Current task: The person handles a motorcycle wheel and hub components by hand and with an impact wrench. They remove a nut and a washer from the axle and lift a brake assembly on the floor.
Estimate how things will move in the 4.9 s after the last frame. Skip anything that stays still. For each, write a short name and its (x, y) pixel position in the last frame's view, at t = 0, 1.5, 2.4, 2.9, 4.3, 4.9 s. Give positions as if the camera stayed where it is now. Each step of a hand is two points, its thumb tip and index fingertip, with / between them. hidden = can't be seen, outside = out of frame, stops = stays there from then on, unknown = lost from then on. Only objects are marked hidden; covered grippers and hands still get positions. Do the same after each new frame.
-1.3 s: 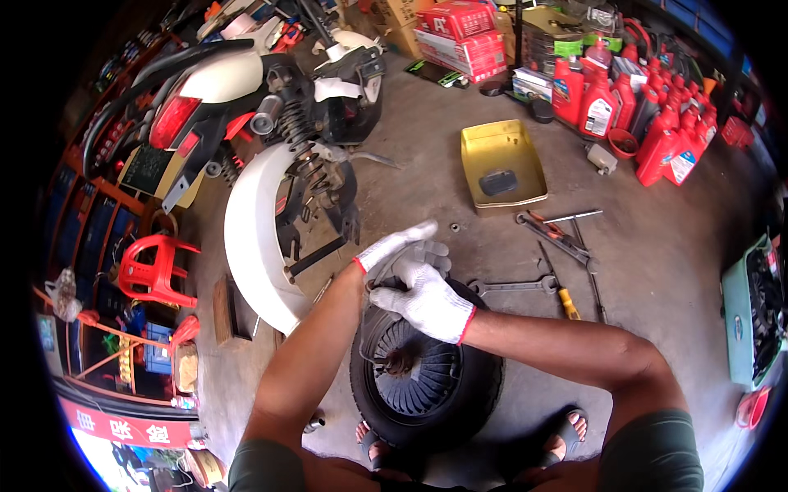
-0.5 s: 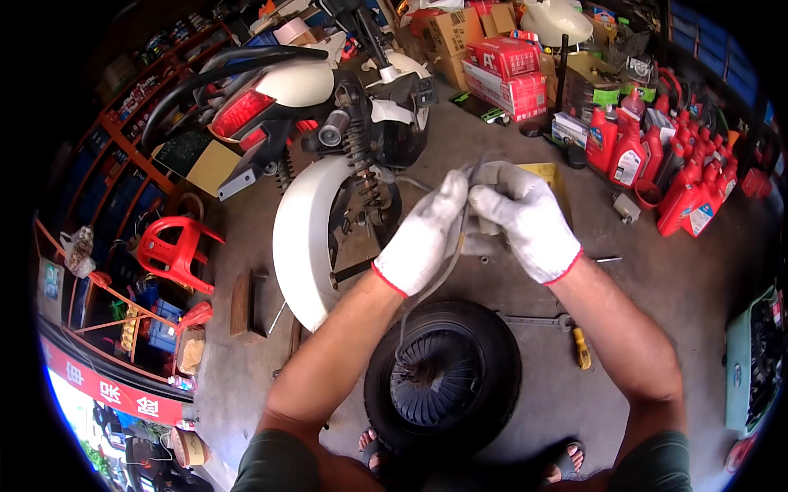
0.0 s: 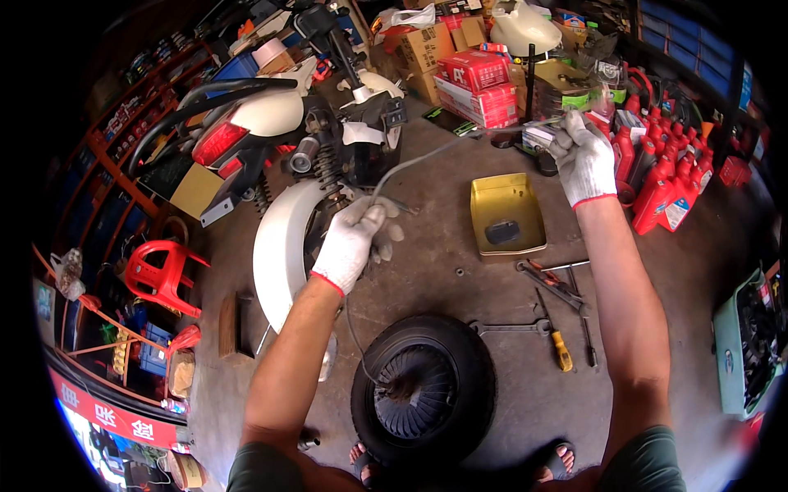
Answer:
grey motor cable with wire terminals: (379, 187) (355, 262) (356, 265) (353, 266) (344, 260) (349, 266)
small steel axle nut: hidden (473, 208) (494, 210) (486, 271) hidden hidden
left hand: (379, 206)/(392, 212) (457, 221)/(456, 214) (438, 240)/(438, 233) (408, 214)/(416, 214) (402, 214)/(403, 216) (415, 209)/(417, 216)
right hand: (570, 111)/(564, 109) (471, 216)/(464, 202) (491, 221)/(490, 208) (484, 278)/(487, 267) (468, 274)/(467, 263) (449, 272)/(447, 264)

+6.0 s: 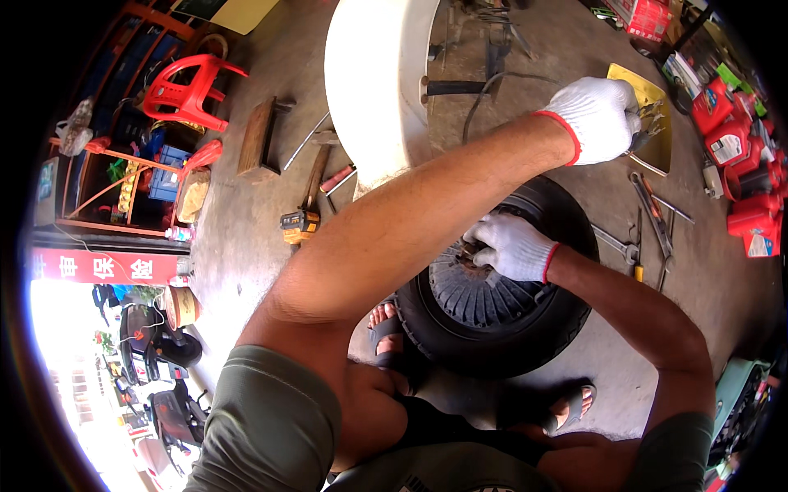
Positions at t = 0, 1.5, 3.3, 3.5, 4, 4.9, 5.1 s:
grey motor cable with wire terminals: (483, 91) (490, 89) (487, 158) (485, 150) (489, 149) (500, 151) (499, 148)
left hand: (637, 124)/(623, 118) (617, 136)/(607, 126) (459, 200)/(472, 189) (459, 199)/(473, 188) (461, 199)/(475, 188) (470, 201)/(482, 189) (468, 202)/(481, 187)
right hand: (478, 260)/(474, 241) (464, 255)/(466, 233) stops

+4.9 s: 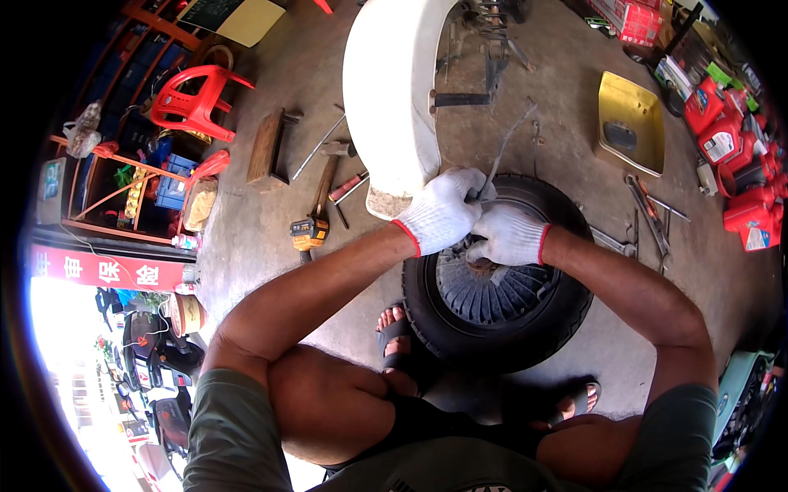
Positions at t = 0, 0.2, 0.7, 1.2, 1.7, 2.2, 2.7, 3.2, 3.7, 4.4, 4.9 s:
grey motor cable with wire terminals: (499, 157) (498, 155) (497, 160) (497, 158) (511, 163) (573, 141) (640, 95) (582, 6) outside outside outside
flat metal washer: hidden hidden (473, 249) (478, 219) (492, 192) hidden hidden hidden hidden (686, 79) (685, 80)
left hand: (473, 205)/(484, 193) (471, 205)/(482, 192) (472, 206)/(483, 197) (480, 197)/(492, 188) (495, 165)/(500, 166) (568, 82)/(572, 100) (673, 73)/(662, 89) (518, 28)/(515, 27) (702, 63)/(703, 43) (686, 83)/(680, 77) (682, 83)/(676, 77)
right hand: (467, 254)/(476, 234) (466, 255)/(471, 242) (466, 260)/(476, 242) (461, 234)/(459, 220) (528, 136)/(515, 136) (646, 32)/(621, 22) (681, 27)/(660, 16) unknown

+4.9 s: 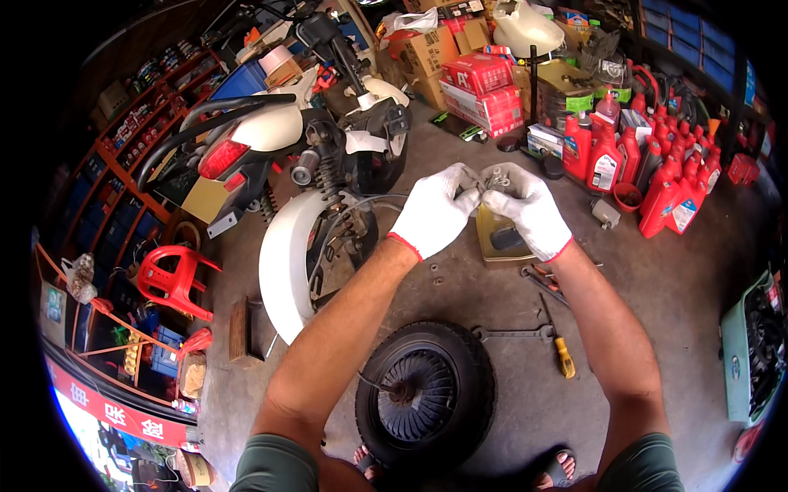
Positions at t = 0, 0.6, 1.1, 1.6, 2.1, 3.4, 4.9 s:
grey motor cable with wire terminals: (337, 219) (336, 225) (343, 240) (346, 240) (343, 242) (339, 243) (338, 256)
flat metal washer: (478, 188) hidden hidden hidden (477, 210) (478, 234) (468, 240)
left hand: (474, 195)/(469, 192) (461, 206)/(461, 199) (475, 216)/(474, 217) (466, 216)/(466, 214) (460, 222)/(462, 220) (459, 240)/(455, 236) (435, 258)/(436, 257)
right hand: (486, 196)/(482, 179) (472, 217)/(481, 200) (480, 211)/(483, 195) (485, 219)/(487, 205) (485, 212)/(488, 201) (475, 248)/(477, 235) (464, 251)/(469, 233)

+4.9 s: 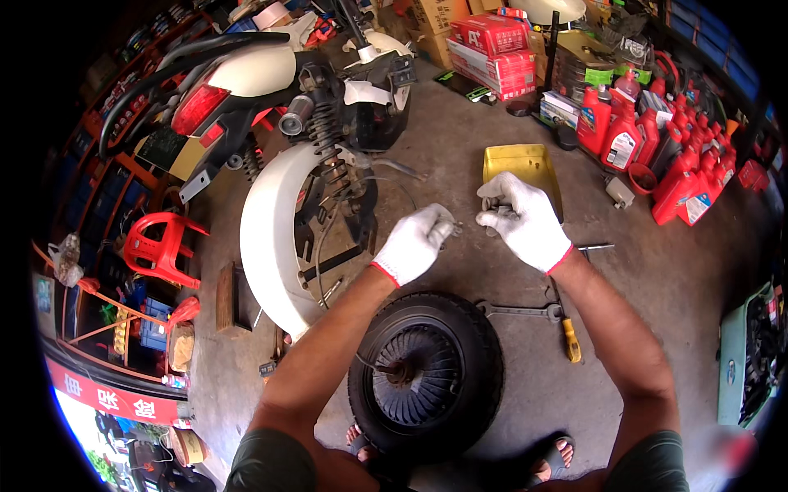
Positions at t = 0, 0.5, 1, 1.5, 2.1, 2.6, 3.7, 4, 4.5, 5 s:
grey motor cable with wire terminals: (332, 219) (332, 220) (334, 223) (334, 217) (332, 224) (333, 223) (327, 228) (327, 230) (322, 236) (340, 220)
flat metal washer: (488, 207) (485, 244) hidden hidden hidden hidden hidden hidden hidden hidden
left hand: (446, 224)/(446, 223) (436, 201)/(440, 205) (432, 195)/(436, 200) (419, 185)/(425, 189) (422, 186)/(429, 193) (427, 175)/(436, 186) (419, 184)/(432, 188) (423, 185)/(435, 189) (418, 195)/(430, 195) (480, 229)/(483, 223)
right hand: (483, 219)/(490, 198) (480, 254)/(483, 237) (458, 273)/(460, 263) (445, 263)/(446, 253) (457, 242)/(458, 231) (450, 247)/(451, 238) (459, 260)/(460, 258) (457, 257)/(458, 254) (459, 260)/(462, 248) (482, 259)/(482, 247)

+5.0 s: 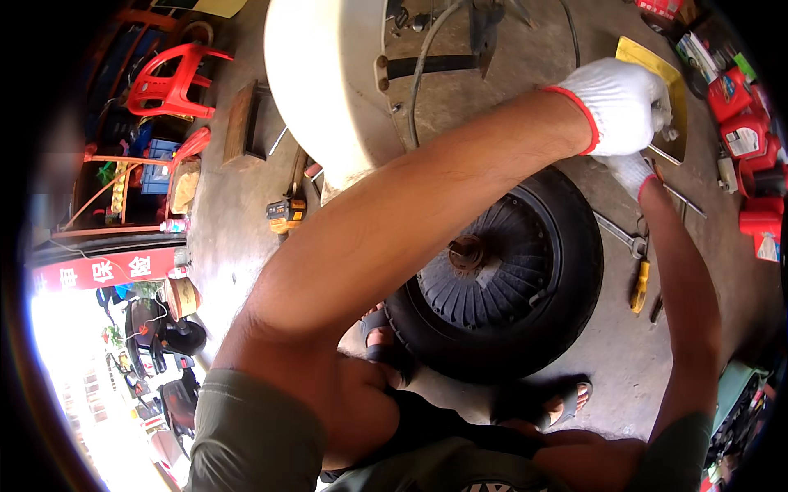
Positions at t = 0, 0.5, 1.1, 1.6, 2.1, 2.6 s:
grey motor cable with wire terminals: (443, 18) (484, 99) (493, 106) stops
left hand: (658, 122)/(653, 117) (618, 148)/(620, 147) (426, 275)/(423, 256) (463, 281)/(469, 224) (469, 280)/(472, 225) (460, 275)/(466, 218)
right hand: (584, 146)/(584, 132) (626, 157)/(603, 129) (581, 203)/(573, 196) (574, 198)/(568, 194) stops

